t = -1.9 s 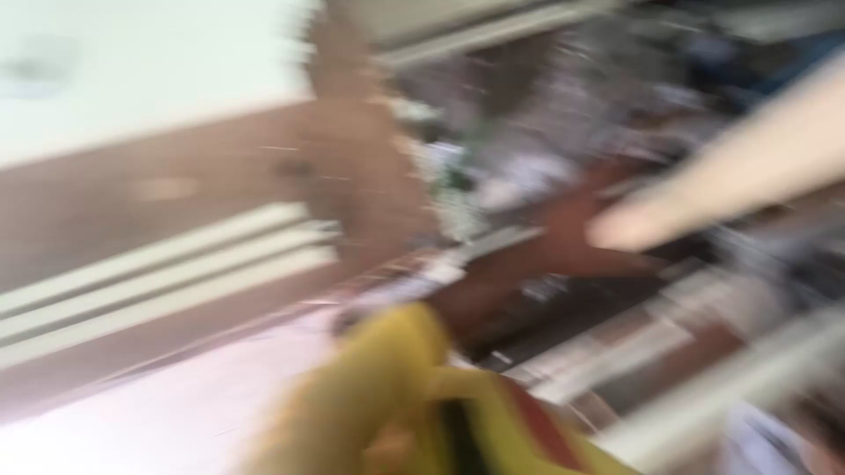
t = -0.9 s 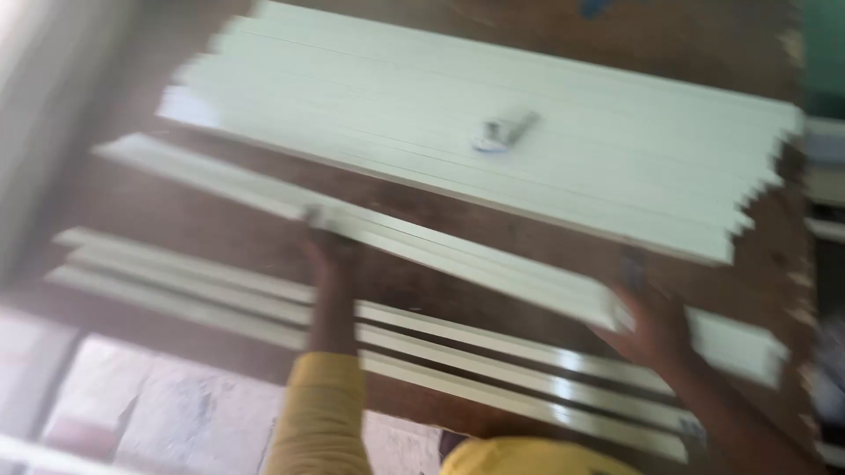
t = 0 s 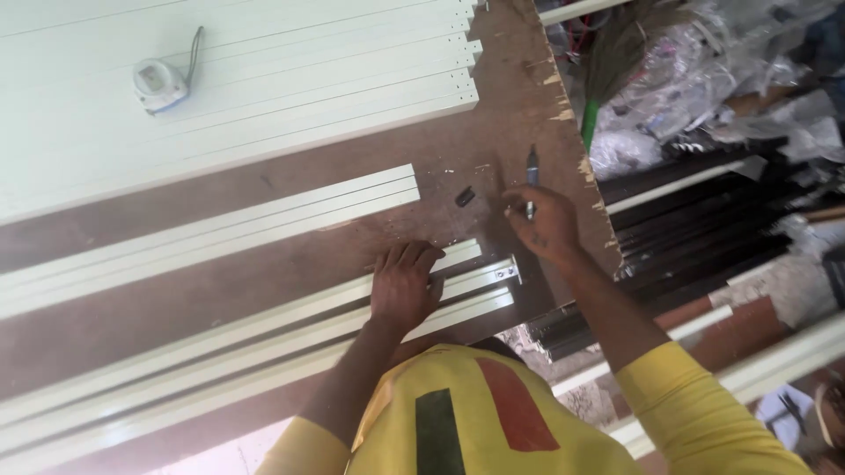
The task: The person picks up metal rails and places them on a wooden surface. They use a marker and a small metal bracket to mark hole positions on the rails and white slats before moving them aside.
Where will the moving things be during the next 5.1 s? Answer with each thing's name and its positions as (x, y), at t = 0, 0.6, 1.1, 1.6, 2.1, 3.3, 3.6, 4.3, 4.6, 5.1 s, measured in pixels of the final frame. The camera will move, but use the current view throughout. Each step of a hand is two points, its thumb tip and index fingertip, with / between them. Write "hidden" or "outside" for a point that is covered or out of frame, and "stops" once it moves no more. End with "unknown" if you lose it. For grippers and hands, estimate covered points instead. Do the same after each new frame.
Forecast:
black marker pen: (532, 182) (550, 215) (531, 224) (539, 233) (524, 237) (524, 235) (537, 227) (515, 245) (529, 233) (575, 230)
small metal bracket: (506, 272) (527, 241) (487, 237) (487, 240) (482, 243) (495, 240) (487, 244) (484, 245) (490, 245) (539, 228)
white metal channel rail: (238, 330) (264, 322) (264, 320) (256, 323) (253, 325) (261, 306) (265, 308) (264, 309) (261, 311) (268, 290)
left hand: (437, 277)/(438, 255) (466, 260)/(462, 245) (494, 249)/(486, 238) (488, 253)/(484, 243) (488, 255)/(484, 243) (471, 261)/(469, 235) (510, 255)/(495, 223) (499, 252)/(498, 226) (501, 259)/(498, 221) (494, 286)/(483, 265)
right hand: (511, 209)/(509, 193) (529, 258)/(526, 233) (516, 260)/(509, 216) (523, 233)/(517, 228) (510, 250)/(505, 235) (516, 247)/(516, 227) (516, 239)/(514, 218) (506, 255)/(502, 238) (513, 236)/(515, 224) (555, 238)/(565, 218)

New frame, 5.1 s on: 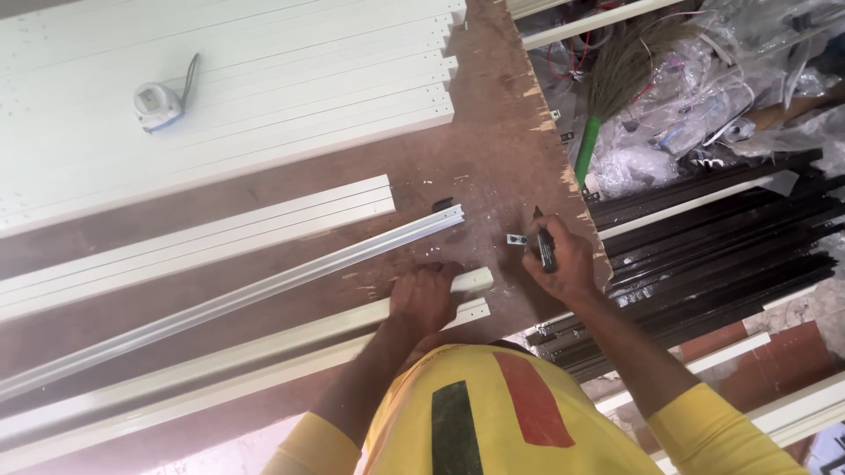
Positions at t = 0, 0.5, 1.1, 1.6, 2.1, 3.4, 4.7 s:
black marker pen: (544, 240) (525, 260) (510, 263) (507, 270) (493, 266) (514, 268) (493, 285)
small metal bracket: (516, 239) (501, 263) (475, 270) (472, 272) (469, 271) (489, 276) (466, 285)
white metal channel rail: (246, 348) (252, 333) (245, 333) (237, 334) (231, 336) (222, 329) (222, 329)
white metal channel rail: (246, 383) (246, 383) (246, 383) (246, 383) (246, 383) (244, 360) (244, 356)
left hand: (464, 295)/(455, 275) (453, 294)/(455, 270) (486, 286)/(478, 245) (481, 288)/(478, 252) (475, 282)/(478, 252) (446, 315)/(450, 282) (474, 294)/(472, 265)
right hand: (525, 248)/(534, 229) (513, 272)/(519, 249) (498, 280)/(496, 253) (493, 271)/(495, 259) (485, 274)/(487, 261) (500, 284)/(506, 264) (478, 287)/(480, 273)

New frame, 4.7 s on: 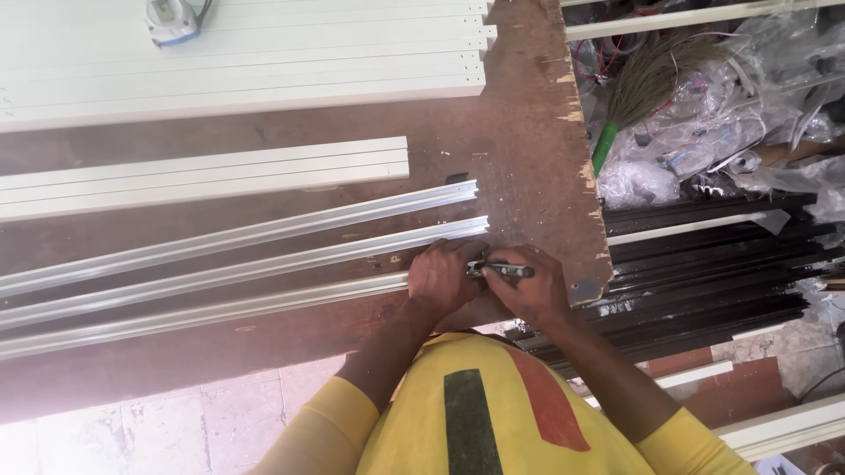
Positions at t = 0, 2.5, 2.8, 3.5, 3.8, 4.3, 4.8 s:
black marker pen: (506, 269) hidden hidden (517, 262) (555, 240) (479, 196) (452, 209)
small metal bracket: (475, 267) (476, 263) (472, 259) (491, 252) (531, 231) (458, 193) (429, 210)
white metal channel rail: (240, 235) (240, 235) (240, 235) (227, 255) (219, 275) (194, 287) (194, 287)
white metal channel rail: (246, 269) (246, 269) (246, 269) (229, 279) (219, 295) (198, 305) (198, 305)
white metal channel rail: (243, 306) (206, 307) (234, 296) (225, 307) (219, 314) (201, 327) (201, 327)
white slat rail: (205, 191) (205, 191) (205, 191) (205, 191) (205, 191) (103, 212) (126, 214)
left hand: (482, 277)/(484, 247) (490, 276)/(481, 240) (488, 278)/(481, 241) (422, 282)/(426, 203) (425, 300)/(431, 238) (374, 200)/(371, 180) (441, 222)/(436, 199)

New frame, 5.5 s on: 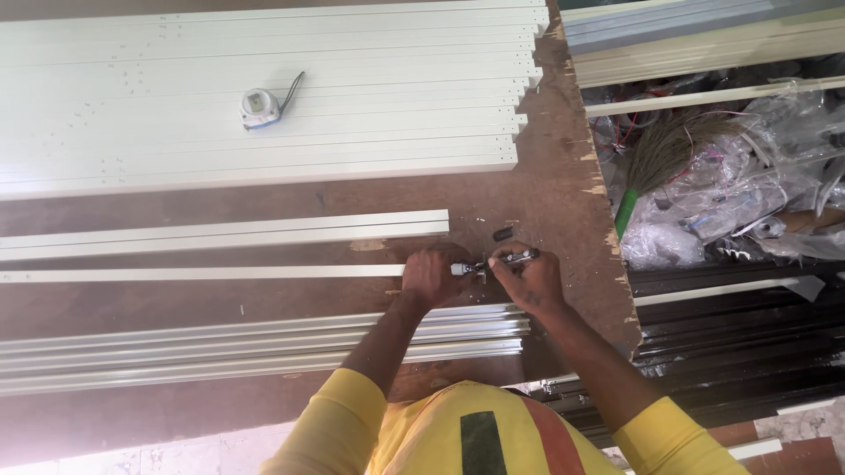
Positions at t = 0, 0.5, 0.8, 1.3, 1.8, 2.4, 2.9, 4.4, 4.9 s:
black marker pen: (512, 257) (490, 263) (500, 253) (524, 250) (506, 250) (525, 250) (498, 252) (508, 226) (485, 230)
small metal bracket: (474, 268) (467, 269) (468, 268) (495, 257) (479, 257) (481, 257) (475, 260) (469, 237) (465, 237)
white slat rail: (231, 273) (229, 272) (225, 276) (245, 284) stops
white slat rail: (224, 240) (224, 240) (224, 240) (225, 248) (243, 260) stops
left hand: (476, 277)/(470, 263) (471, 276)/(467, 265) (473, 279)/(468, 263) (426, 246)/(422, 230) (481, 267)/(478, 251) (476, 267)/(476, 252) (474, 269)/(475, 253) (463, 246)/(460, 233) (457, 246)/(459, 235)
right hand: (492, 261)/(496, 256) (482, 273)/(478, 259) (487, 259)/(490, 247) (503, 269)/(511, 256) (492, 270)/(497, 255) (503, 248)/(503, 245) (491, 262)/(487, 249) (488, 222)/(491, 228) (475, 239)/(473, 226)

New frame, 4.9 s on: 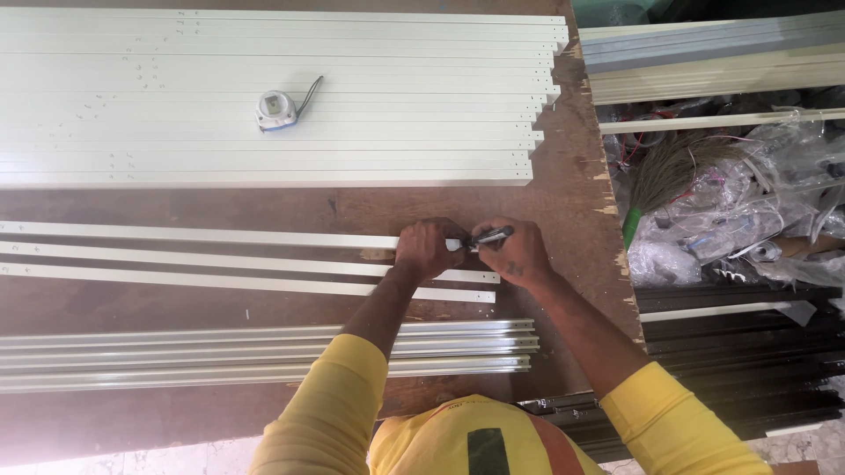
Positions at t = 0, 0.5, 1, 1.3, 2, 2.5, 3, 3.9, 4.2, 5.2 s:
black marker pen: (491, 237) (502, 235) (508, 236) (505, 237) (510, 232) (490, 237) (518, 217) (547, 247) (526, 260) (535, 257)
small metal bracket: (470, 244) (481, 240) (487, 238) (483, 239) (468, 242) (467, 241) (468, 242) (520, 244) (502, 259) (480, 260)
white slat rail: (250, 263) (250, 263) (250, 263) (250, 263) (250, 263) (250, 263) (250, 263) (256, 248) stops
white slat rail: (232, 236) (237, 234) (244, 217) (247, 219) (243, 224) (239, 223) (237, 225) (248, 214) stops
left hand: (462, 253)/(464, 242) (453, 251)/(451, 228) (440, 245)/(442, 231) (444, 243)/(444, 230) (480, 260)/(478, 228) (478, 257)/(471, 228) (480, 260)/(471, 230) (455, 266)/(450, 237) (435, 272)/(444, 253) (490, 278)/(488, 244)
right hand: (480, 246)/(478, 233) (483, 251)/(489, 237) (497, 249)/(501, 233) (493, 251)/(497, 236) (490, 232)/(492, 229) (486, 247)/(479, 232) (480, 227)/(487, 229) (530, 253)/(544, 237) (511, 270)/(522, 250) (513, 252)/(511, 242)

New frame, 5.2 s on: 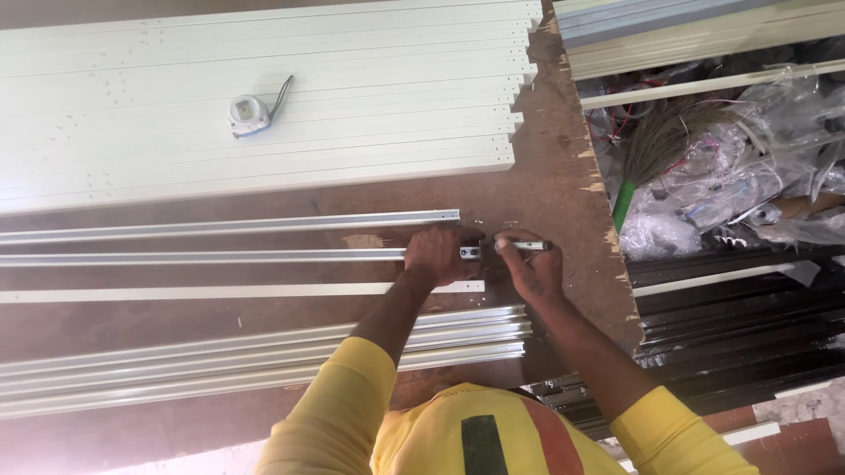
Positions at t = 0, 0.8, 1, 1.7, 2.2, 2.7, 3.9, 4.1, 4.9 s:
black marker pen: (524, 245) (490, 243) (501, 240) (519, 233) (557, 243) (525, 262) (499, 272) (495, 268) (565, 251)
small metal bracket: (470, 252) (468, 252) (469, 253) (471, 253) (532, 244) (501, 263) (473, 274) (472, 273) (538, 260)
white slat rail: (242, 292) (242, 292) (242, 292) (242, 292) (244, 286) (240, 278) (243, 280) (240, 280) (236, 266)
left hand: (481, 269)/(478, 235) (483, 275)/(472, 240) (483, 276)/(476, 238) (485, 274)/(477, 238) (453, 272)/(465, 240) (432, 296)/(440, 264) (484, 290)/(481, 258) (485, 290)/(476, 263) (430, 244)/(427, 186)
right hand: (501, 242)/(499, 232) (478, 255)/(479, 243) (478, 247)/(490, 240) (498, 237)/(499, 228) (536, 255)/(546, 237) (512, 270)/(520, 252) (487, 274)/(490, 260) (485, 278)/(482, 262) (539, 265)/(550, 246)

